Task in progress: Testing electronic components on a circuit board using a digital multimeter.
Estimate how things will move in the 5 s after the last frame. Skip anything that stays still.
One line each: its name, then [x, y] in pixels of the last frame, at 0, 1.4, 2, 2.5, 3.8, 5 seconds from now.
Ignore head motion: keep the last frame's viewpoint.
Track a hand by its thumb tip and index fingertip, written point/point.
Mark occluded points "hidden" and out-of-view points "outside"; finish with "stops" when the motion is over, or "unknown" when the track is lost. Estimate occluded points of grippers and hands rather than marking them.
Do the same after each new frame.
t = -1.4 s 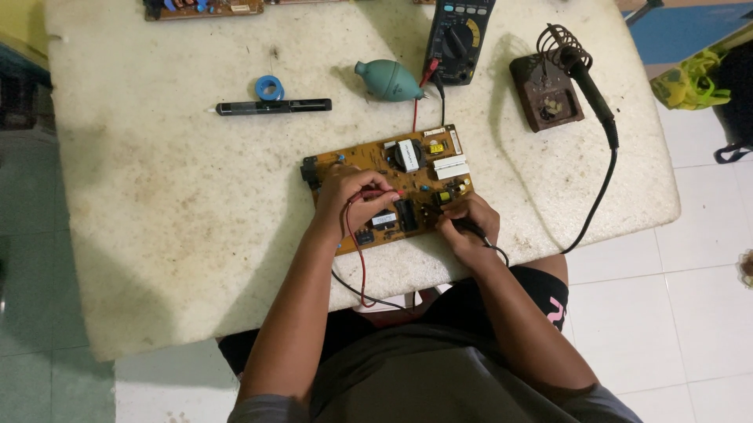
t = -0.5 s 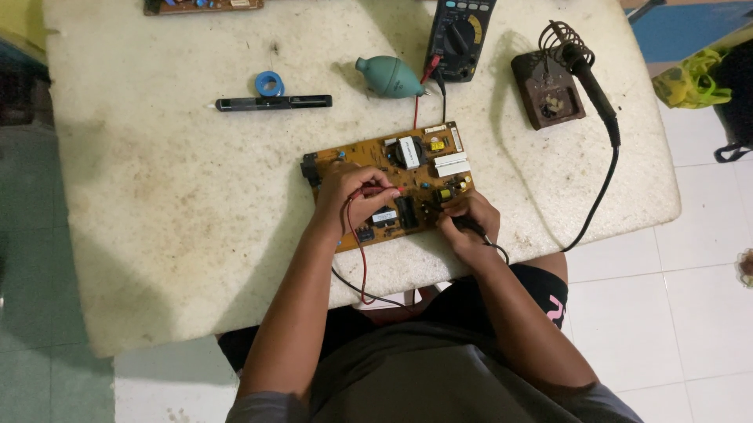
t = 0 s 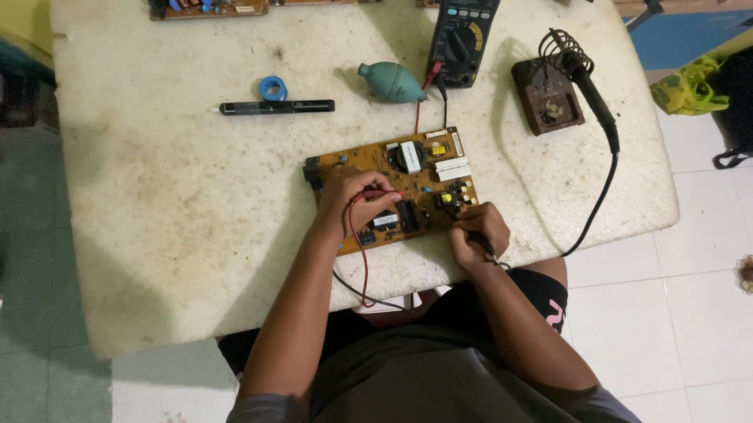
red multimeter probe: [380, 194] [379, 193] [381, 193] [377, 192] [377, 186] [357, 179]
black multimeter probe: [474, 234] [441, 241] [479, 223] [474, 193] [459, 206] [466, 215]
left hand: [395, 193]/[388, 193] [396, 191]/[388, 191] [396, 192]/[388, 191] [393, 194]/[387, 194] [398, 197]/[384, 193] [375, 172]/[367, 173]
right hand: [459, 220]/[459, 228] [432, 223]/[433, 235] [458, 211]/[458, 215] [451, 196]/[456, 194] [444, 197]/[445, 207] [451, 204]/[449, 211]

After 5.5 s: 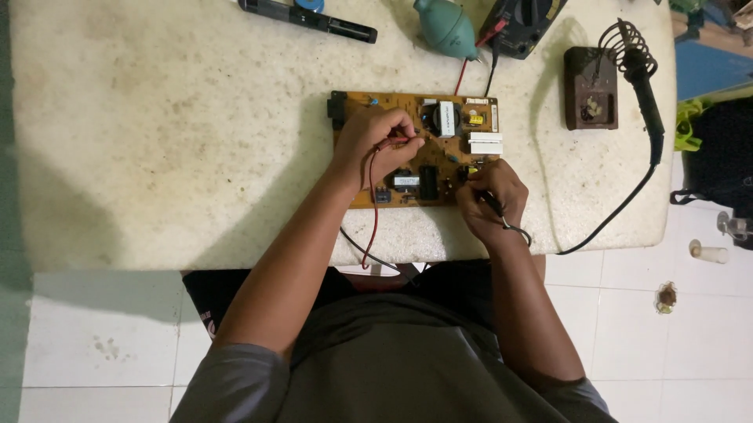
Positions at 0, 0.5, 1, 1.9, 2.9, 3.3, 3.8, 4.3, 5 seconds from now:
red multimeter probe: [399, 140] [399, 140] [401, 141] [401, 143] [400, 143] [400, 142] [402, 141] [409, 146] [434, 172]
black multimeter probe: [488, 199] [489, 199] [488, 199] [487, 199] [488, 199] [489, 216] [475, 226] [457, 223] [461, 222]
left hand: [417, 139]/[409, 141] [419, 139]/[408, 139] [419, 137]/[408, 142] [418, 139]/[408, 141] [416, 138]/[408, 142] [417, 139]/[407, 143] [419, 139]/[411, 141] [425, 141]/[419, 144] [453, 175]/[446, 170]
right hand: [476, 182]/[475, 189] [475, 184]/[475, 189] [474, 182]/[473, 189] [475, 183]/[474, 190] [475, 183]/[475, 190] [477, 195]/[473, 206] [463, 200]/[460, 208] stops

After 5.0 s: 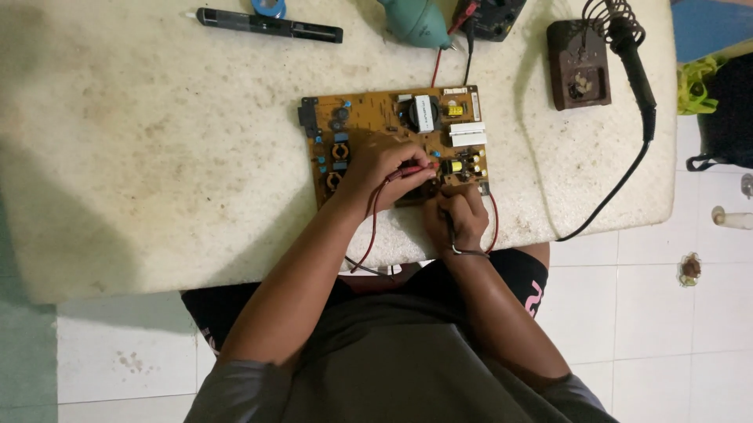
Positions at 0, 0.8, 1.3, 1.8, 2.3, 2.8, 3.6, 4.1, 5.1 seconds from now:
red multimeter probe: [412, 170] [410, 172] [411, 171] [410, 172] [411, 172] [412, 171] [441, 168] [460, 172] [454, 171]
black multimeter probe: [447, 219] [447, 219] [448, 219] [448, 220] [529, 185] [511, 186] stops
left hand: [432, 172]/[425, 168] [433, 173]/[424, 169] [432, 175]/[423, 169] [434, 174]/[423, 169] [434, 171]/[425, 169] [428, 173]/[422, 169] [464, 173]/[456, 166] [474, 173]/[468, 169] [469, 169]/[463, 167]
right hand: [444, 193]/[440, 206] [443, 195]/[440, 204] [443, 196]/[441, 206] [443, 195]/[442, 206] [513, 173]/[527, 184] [503, 176]/[512, 188] [505, 176]/[508, 186] stops

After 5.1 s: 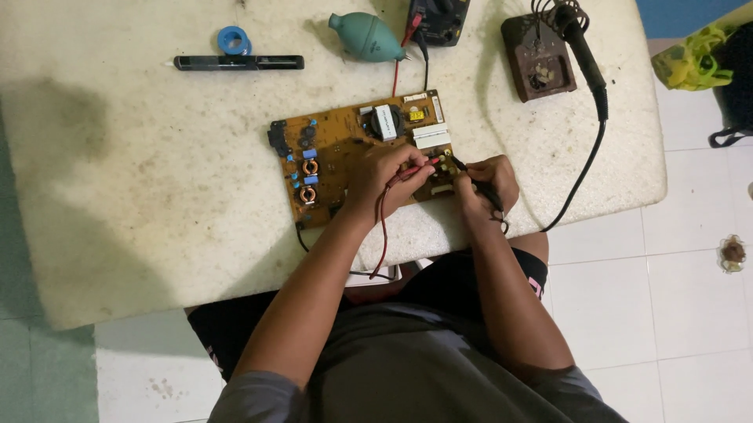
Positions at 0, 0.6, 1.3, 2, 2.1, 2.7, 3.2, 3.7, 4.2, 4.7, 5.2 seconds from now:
black multimeter probe: [475, 181] [475, 181] [474, 180] [474, 180] [474, 180] [474, 180] [489, 198] stops
right hand: [470, 171]/[471, 179] [469, 173]/[471, 180] [468, 171]/[469, 177] [468, 172]/[471, 178] [467, 171]/[470, 178] [468, 172]/[470, 180] [480, 189]/[490, 203] [480, 187]/[486, 198] stops

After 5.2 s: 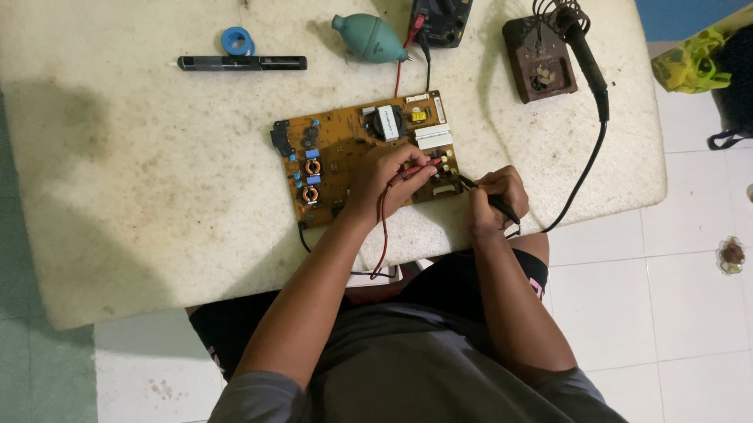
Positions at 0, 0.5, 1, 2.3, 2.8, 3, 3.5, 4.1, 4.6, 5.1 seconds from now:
red multimeter probe: [415, 169] [415, 169] [415, 169] [416, 169] [398, 160] [301, 152] [259, 169] [260, 176] [258, 177] [257, 166]
black multimeter probe: [488, 196] [488, 196] [488, 196] [491, 124] [494, 134] [492, 135] [491, 134] [360, 137] [353, 152] [351, 154]
left hand: [432, 167]/[424, 165] [430, 165]/[422, 166] [430, 166]/[422, 166] [428, 166]/[421, 165] [420, 161]/[408, 161] [315, 160]/[299, 165] [263, 168]/[249, 173] [271, 172]/[256, 176] [273, 172]/[259, 176] [274, 160]/[259, 163]
right hand: [479, 185]/[485, 195] [480, 185]/[485, 195] [480, 186]/[486, 195] [465, 122]/[482, 119] [474, 130]/[485, 131] [470, 132]/[482, 132] [472, 134]/[484, 132] [338, 142]/[343, 139] [340, 151]/[347, 151] [334, 153]/[344, 153]

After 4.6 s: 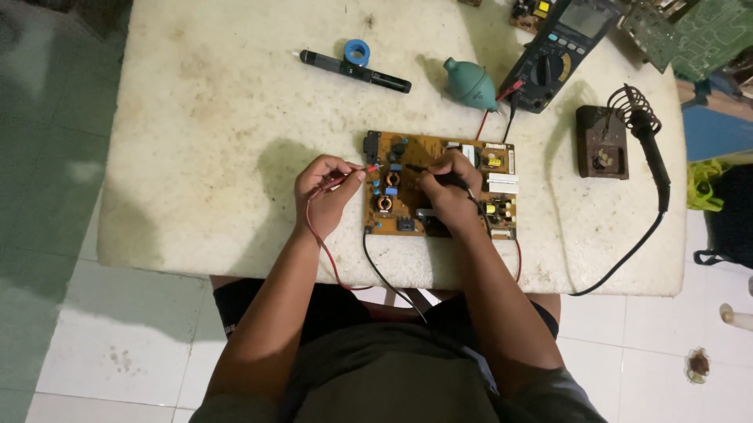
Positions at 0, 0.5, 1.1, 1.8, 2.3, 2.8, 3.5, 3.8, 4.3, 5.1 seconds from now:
red multimeter probe: [349, 174] [354, 164] [351, 144] [362, 162] [361, 164] [362, 164] stops
left hand: [365, 174]/[350, 173] [371, 163]/[356, 162] [368, 141]/[353, 140] [381, 158]/[371, 157] [382, 159]/[372, 157] [380, 158]/[370, 158] [383, 161]/[374, 162] stops

